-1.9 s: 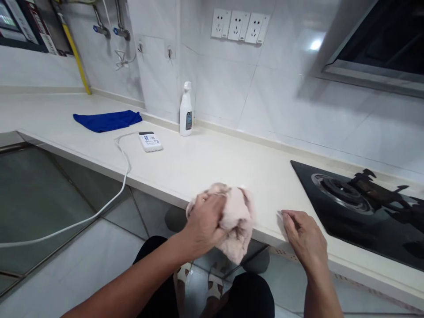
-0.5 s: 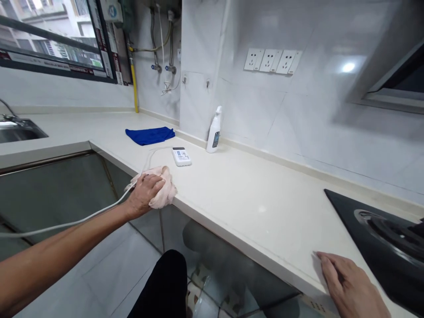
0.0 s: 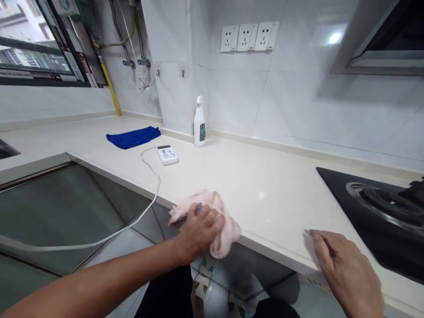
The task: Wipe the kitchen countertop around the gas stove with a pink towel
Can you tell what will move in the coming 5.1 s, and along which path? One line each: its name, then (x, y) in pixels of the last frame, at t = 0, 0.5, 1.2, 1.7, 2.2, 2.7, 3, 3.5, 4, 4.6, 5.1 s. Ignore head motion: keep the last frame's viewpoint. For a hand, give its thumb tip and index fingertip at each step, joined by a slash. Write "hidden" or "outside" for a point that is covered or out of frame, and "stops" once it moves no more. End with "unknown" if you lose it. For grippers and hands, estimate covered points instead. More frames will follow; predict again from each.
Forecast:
pink towel: (211, 221) (281, 247) (142, 189) (227, 225) (326, 265) (348, 314) outside (305, 245) (387, 284) outside outside
left hand: (215, 227)/(221, 218) (285, 266)/(296, 262) (145, 194)/(151, 186) (236, 230)/(243, 224) (356, 296)/(366, 278) (326, 248)/(328, 244) (268, 211)/(268, 207) (262, 215)/(263, 210) (258, 212)/(256, 206) (257, 209)/(257, 205) (259, 213)/(261, 209)
right hand: (319, 242)/(310, 237) (319, 243)/(315, 241) (314, 236)/(310, 233) (339, 248)/(341, 237) outside outside/(374, 285) outside (278, 266)/(290, 235) (359, 298)/(367, 280) outside outside

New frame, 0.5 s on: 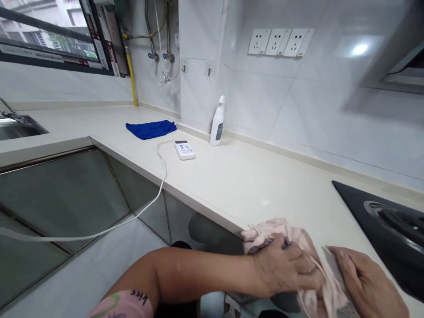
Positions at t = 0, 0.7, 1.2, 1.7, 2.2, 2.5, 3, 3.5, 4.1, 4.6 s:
pink towel: (298, 256) (161, 179) (243, 226) (344, 281) outside outside (324, 258) (407, 311) outside outside
left hand: (302, 275)/(314, 273) (164, 185)/(170, 178) (252, 233)/(258, 227) (376, 317)/(389, 302) (350, 264)/(352, 260) (287, 218)/(287, 214) (279, 221)/(279, 216) (275, 217)/(271, 211) (273, 215)/(272, 211) (276, 218)/(276, 215)
right hand: (338, 258)/(330, 255) (335, 250)/(328, 246) (363, 266)/(366, 255) outside outside/(397, 310) outside (293, 274)/(308, 246) outside/(385, 303) outside outside

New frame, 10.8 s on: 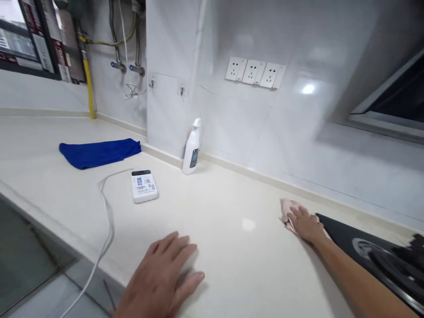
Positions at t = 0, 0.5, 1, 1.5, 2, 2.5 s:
pink towel: hidden (224, 180) (187, 197) (159, 237) (93, 242) (159, 284)

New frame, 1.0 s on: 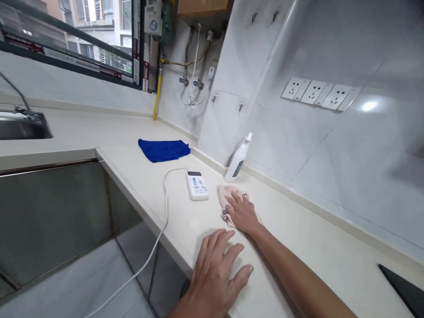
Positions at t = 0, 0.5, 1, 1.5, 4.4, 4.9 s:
pink towel: (230, 201) (212, 232) (168, 220) (215, 274) outside outside
left hand: (247, 266)/(244, 252) (223, 263)/(228, 252) (151, 273)/(159, 254) (186, 303)/(193, 285) unknown
right hand: (228, 207)/(225, 198) (205, 255)/(202, 231) (151, 246)/(147, 221) (197, 317)/(186, 288) outside outside

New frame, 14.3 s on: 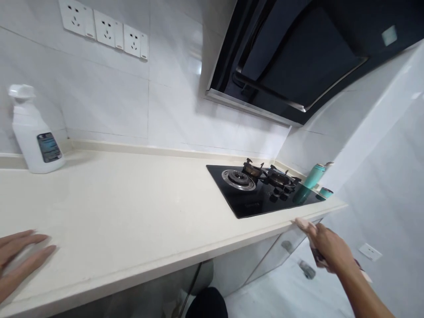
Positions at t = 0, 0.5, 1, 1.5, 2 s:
pink towel: (318, 243) (281, 235) (239, 227) (209, 194) (160, 205)

